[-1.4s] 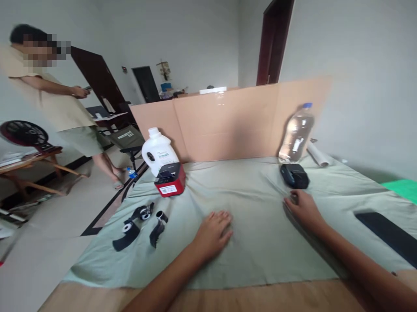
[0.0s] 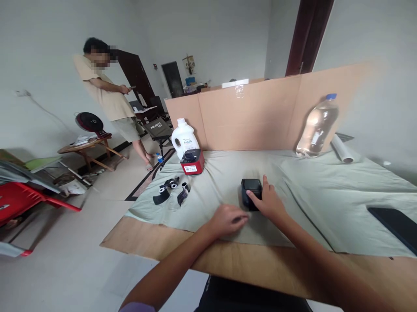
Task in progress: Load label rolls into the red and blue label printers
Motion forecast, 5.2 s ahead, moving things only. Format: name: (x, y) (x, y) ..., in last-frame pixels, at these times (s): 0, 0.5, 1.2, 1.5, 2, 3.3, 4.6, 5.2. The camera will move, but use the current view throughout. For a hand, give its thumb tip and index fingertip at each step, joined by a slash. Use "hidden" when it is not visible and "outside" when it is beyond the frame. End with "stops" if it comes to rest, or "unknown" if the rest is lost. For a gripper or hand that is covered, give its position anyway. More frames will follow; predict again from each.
black label roll: (184, 191) (184, 191) (184, 191) (184, 191) (184, 191) (184, 191) (249, 180) (248, 181)
black label roll with white core: hidden hidden hidden hidden hidden (210, 177) (207, 187) (207, 187)
left hand: (247, 219)/(251, 217) (244, 186)/(242, 183) (242, 188)/(243, 178) (241, 189)/(243, 180) (245, 178)/(246, 178) (212, 181)/(208, 179) (250, 191)/(252, 180) (252, 196)/(256, 192)
right hand: (249, 190)/(264, 176) (265, 189)/(262, 184) (265, 189)/(260, 186) (264, 189)/(260, 187) (264, 189)/(260, 186) (263, 190)/(260, 186) (250, 183)/(244, 182) (252, 181)/(245, 178)

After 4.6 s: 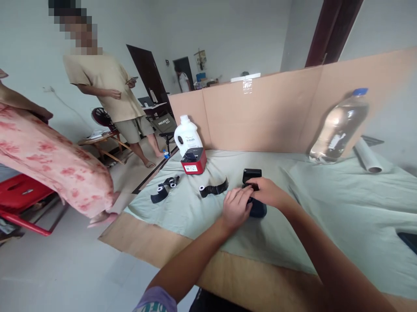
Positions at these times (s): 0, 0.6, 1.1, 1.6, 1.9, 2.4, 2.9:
left hand: (249, 199)/(253, 187) (252, 204)/(257, 200) (251, 202)/(257, 198) (251, 201)/(258, 197) (251, 201)/(257, 197) (253, 202)/(259, 197) (247, 198)/(250, 188)
right hand: (250, 190)/(244, 188) (254, 187)/(246, 182) (257, 189)/(257, 181) (250, 189)/(259, 178) (252, 180)/(256, 174) (255, 190)/(252, 185) (255, 192)/(254, 185)

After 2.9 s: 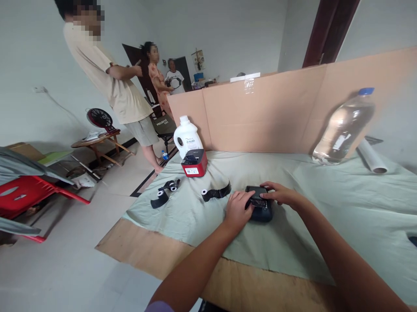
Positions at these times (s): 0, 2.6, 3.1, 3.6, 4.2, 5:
red and black label printer: (194, 163) (192, 162) (220, 156) (262, 191) (263, 191) (260, 192)
dark blue label printer: (259, 204) (329, 174) stops
left hand: (253, 203)/(255, 193) (187, 163)/(185, 160) (217, 162)/(213, 153) (251, 202)/(246, 186) stops

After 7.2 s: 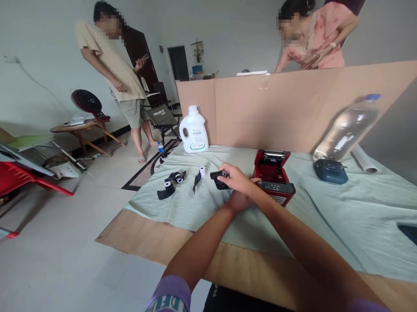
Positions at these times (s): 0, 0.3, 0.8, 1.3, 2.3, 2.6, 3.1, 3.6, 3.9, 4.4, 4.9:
red and black label printer: (272, 182) (272, 184) (273, 185) (273, 182) (272, 184) (271, 185) (270, 185) (276, 185) (240, 161) (205, 153) (205, 155)
black label roll with white core: (221, 178) (254, 171) (270, 185) (274, 184) hidden hidden hidden hidden hidden hidden hidden
right hand: (219, 179)/(220, 175) (260, 162)/(260, 165) (269, 176)/(267, 174) (286, 154)/(285, 153) (288, 179)/(281, 168) (289, 180)/(283, 171) (289, 180)/(283, 172) (282, 199)/(287, 179) (244, 173)/(252, 151) (205, 159)/(212, 145) (236, 173)/(233, 167)

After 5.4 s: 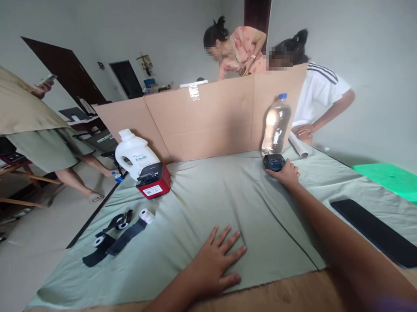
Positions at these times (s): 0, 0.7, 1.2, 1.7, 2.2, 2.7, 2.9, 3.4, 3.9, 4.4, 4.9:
dark blue label printer: (274, 163) (223, 195) (223, 201) (221, 200) (222, 202) (222, 202) (222, 201) stops
black label roll: hidden hidden hidden hidden hidden hidden hidden hidden hidden (219, 189) (167, 212)
left hand: (240, 281)/(247, 248) outside/(270, 293) (212, 213)/(213, 210) (214, 201)/(213, 199) (214, 201)/(212, 201) (213, 201)/(213, 197) (212, 200)/(212, 194) (212, 191)/(210, 184) (221, 200)/(222, 195) (212, 189)/(208, 184) (172, 211)/(170, 205)
right hand: (267, 170)/(285, 162) (219, 207)/(231, 190) (215, 215)/(232, 193) (216, 215)/(230, 194) (217, 215)/(229, 193) (218, 216)/(229, 193) (218, 215)/(229, 193) (218, 214)/(229, 192) (217, 215)/(230, 192) (217, 214)/(228, 195) (217, 214)/(229, 191)

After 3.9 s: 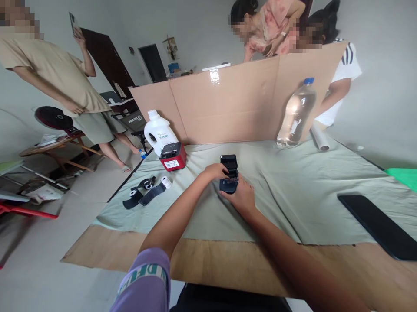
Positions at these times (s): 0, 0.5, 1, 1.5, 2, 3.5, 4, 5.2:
black label roll: hidden (228, 169) (183, 182) stops
white label roll with black strip: (165, 183) (165, 183) (165, 183) (164, 182) (221, 175) (227, 180) (227, 180) hidden
left hand: (228, 180)/(230, 176) (221, 168)/(219, 164) (186, 182)/(185, 178) (166, 184)/(163, 177) (221, 178)/(221, 171) (232, 195)/(237, 194) (232, 194)/(240, 191) (222, 182)/(223, 174)
right hand: (223, 190)/(237, 174) (223, 190)/(236, 176) (224, 189)/(237, 173) (222, 191)/(233, 171) (218, 170)/(219, 174) (232, 172)/(229, 170) (234, 168)/(231, 169) (229, 177)/(236, 174)

